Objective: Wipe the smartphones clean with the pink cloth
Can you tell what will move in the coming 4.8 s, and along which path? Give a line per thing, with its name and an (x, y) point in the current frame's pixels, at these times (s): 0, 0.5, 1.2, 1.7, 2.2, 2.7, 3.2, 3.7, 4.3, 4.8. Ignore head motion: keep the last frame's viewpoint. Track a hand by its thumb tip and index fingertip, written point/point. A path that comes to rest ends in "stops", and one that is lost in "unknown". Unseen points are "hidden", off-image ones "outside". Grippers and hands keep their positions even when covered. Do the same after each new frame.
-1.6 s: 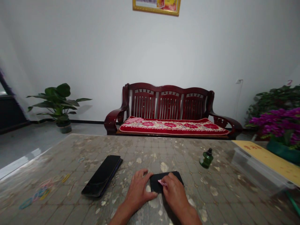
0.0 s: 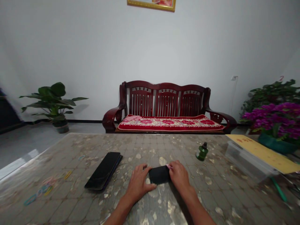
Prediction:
pink cloth: (169, 166) (172, 166) (160, 177) (164, 162) (164, 170) (167, 178) (167, 181) (163, 183) (164, 178) (167, 175)
black smartphone with blue edges: (162, 174) (162, 175) (164, 173) (160, 169) stops
left hand: (153, 187)/(152, 169) (154, 186)/(152, 169) (154, 185)/(151, 169) (155, 193)/(152, 178) (155, 183)/(157, 175) stops
right hand: (171, 168)/(168, 169) (173, 166)/(171, 168) (163, 176)/(160, 177) (162, 161)/(162, 163) (165, 170)/(163, 173) (168, 177)/(166, 179) (171, 182)/(167, 182) (169, 183)/(164, 184) (168, 180)/(164, 181) (170, 176)/(167, 178)

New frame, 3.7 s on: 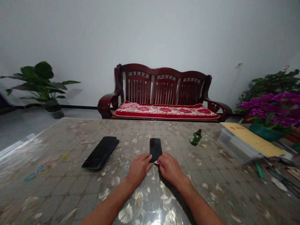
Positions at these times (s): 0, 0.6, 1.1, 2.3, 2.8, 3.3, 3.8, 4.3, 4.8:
pink cloth: (157, 163) (159, 160) (161, 157) (171, 151) (171, 151) (163, 153) (162, 151) (158, 154) (170, 149)
black smartphone with blue edges: (156, 151) (156, 151) (156, 150) (152, 154) (150, 160) (152, 161) (153, 160) (153, 158) (153, 154)
left hand: (151, 163)/(153, 157) (151, 163)/(153, 157) (152, 163)/(154, 157) (151, 147)/(148, 145) (136, 170)/(142, 154) (143, 172)/(144, 158) (146, 173)/(145, 161) (149, 171)/(143, 162) (151, 165)/(143, 160)
right hand: (163, 164)/(159, 165) (162, 161)/(159, 162) (164, 158)/(161, 159) (171, 149)/(169, 149) (170, 150)/(168, 150) (166, 154)/(163, 155) (165, 153)/(160, 153) (162, 155)/(157, 156) (172, 150)/(169, 146)

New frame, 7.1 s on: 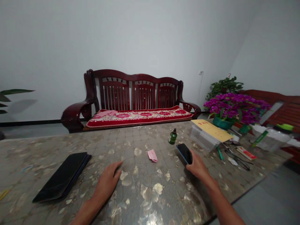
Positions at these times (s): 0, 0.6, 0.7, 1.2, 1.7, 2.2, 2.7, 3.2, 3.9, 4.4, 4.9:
black smartphone with gold back: (62, 176) (62, 176) (62, 176) (62, 176) (62, 176) (68, 173) (70, 173) (65, 171) (130, 168) (135, 166) (130, 165)
left hand: (120, 170)/(122, 164) (120, 172)/(123, 167) (120, 171)/(123, 168) (120, 172)/(123, 167) (119, 176)/(124, 166) (78, 174)/(67, 161) (75, 175)/(68, 164) (72, 172)/(60, 155) (125, 181)/(126, 157) (132, 177)/(131, 157) (130, 160)/(133, 166)
right hand: (189, 166)/(188, 149) (190, 157)/(190, 146) (190, 157)/(189, 147) (189, 157)/(190, 148) (179, 152)/(177, 146) (151, 156)/(153, 148) (150, 159)/(151, 149) (150, 159)/(150, 149) (153, 154)/(149, 154) (154, 153)/(151, 153) (154, 152)/(151, 152)

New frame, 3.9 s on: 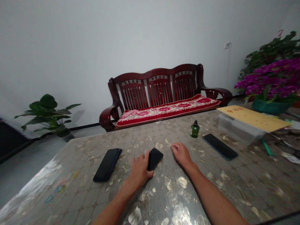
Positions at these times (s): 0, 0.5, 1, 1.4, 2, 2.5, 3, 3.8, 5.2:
pink cloth: (173, 147) (174, 147) (175, 145) (179, 143) (171, 149) (164, 152) (166, 152) (163, 153) (167, 148)
black smartphone with gold back: (152, 161) (156, 158) (151, 158) (160, 156) (163, 157) (161, 160) (158, 160) stops
left hand: (150, 172)/(149, 151) (155, 168)/(153, 150) (151, 153)/(155, 159) (159, 165)/(156, 147) (161, 166)/(164, 151) (163, 168)/(165, 154) (155, 175)/(152, 159) (153, 173)/(150, 157) (152, 171)/(150, 158)
right hand: (173, 147)/(170, 147) (174, 146)/(171, 146) (175, 145)/(172, 145) (176, 142)/(175, 142) (173, 151)/(167, 148) (168, 154)/(162, 151) (169, 154)/(164, 153) (166, 154)/(164, 155) (168, 148)/(167, 149)

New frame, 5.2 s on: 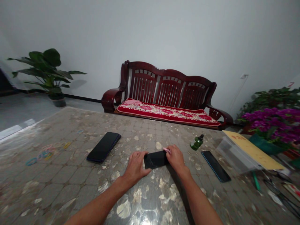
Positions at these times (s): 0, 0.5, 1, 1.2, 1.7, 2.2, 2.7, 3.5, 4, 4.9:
pink cloth: (167, 151) (166, 150) (164, 151) (161, 152) (164, 152) (164, 151) (165, 152) (162, 152) (162, 152) (159, 152)
black smartphone with gold back: (157, 159) (157, 156) (156, 155) (156, 155) (157, 153) stops
left hand: (147, 168)/(149, 154) (146, 164)/(148, 151) (146, 161)/(148, 147) (147, 161)/(149, 147) (147, 159)/(149, 146) stops
right hand: (168, 151)/(166, 151) (167, 150)/(165, 150) (166, 152)/(162, 151) (164, 154)/(161, 152) (166, 154)/(163, 153) (166, 154)/(164, 153) (168, 154)/(164, 153) (164, 155)/(161, 153) (165, 154)/(162, 153) (162, 154)/(158, 153)

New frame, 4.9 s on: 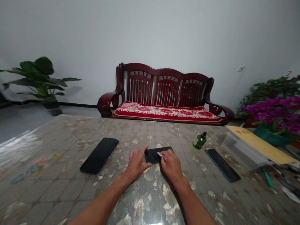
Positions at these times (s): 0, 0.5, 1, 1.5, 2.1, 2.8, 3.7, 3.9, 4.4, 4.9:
pink cloth: (161, 155) (160, 155) (157, 155) (156, 155) (165, 151) (167, 149) (149, 150) (148, 157) (152, 161) (167, 150)
right hand: (164, 157)/(160, 156) (163, 156)/(159, 156) (161, 157)/(157, 157) (159, 156)/(156, 156) (167, 152)/(164, 151) (169, 149)/(168, 150) (152, 151)/(149, 152) (153, 156)/(148, 158) (157, 158)/(152, 161) (169, 150)/(166, 151)

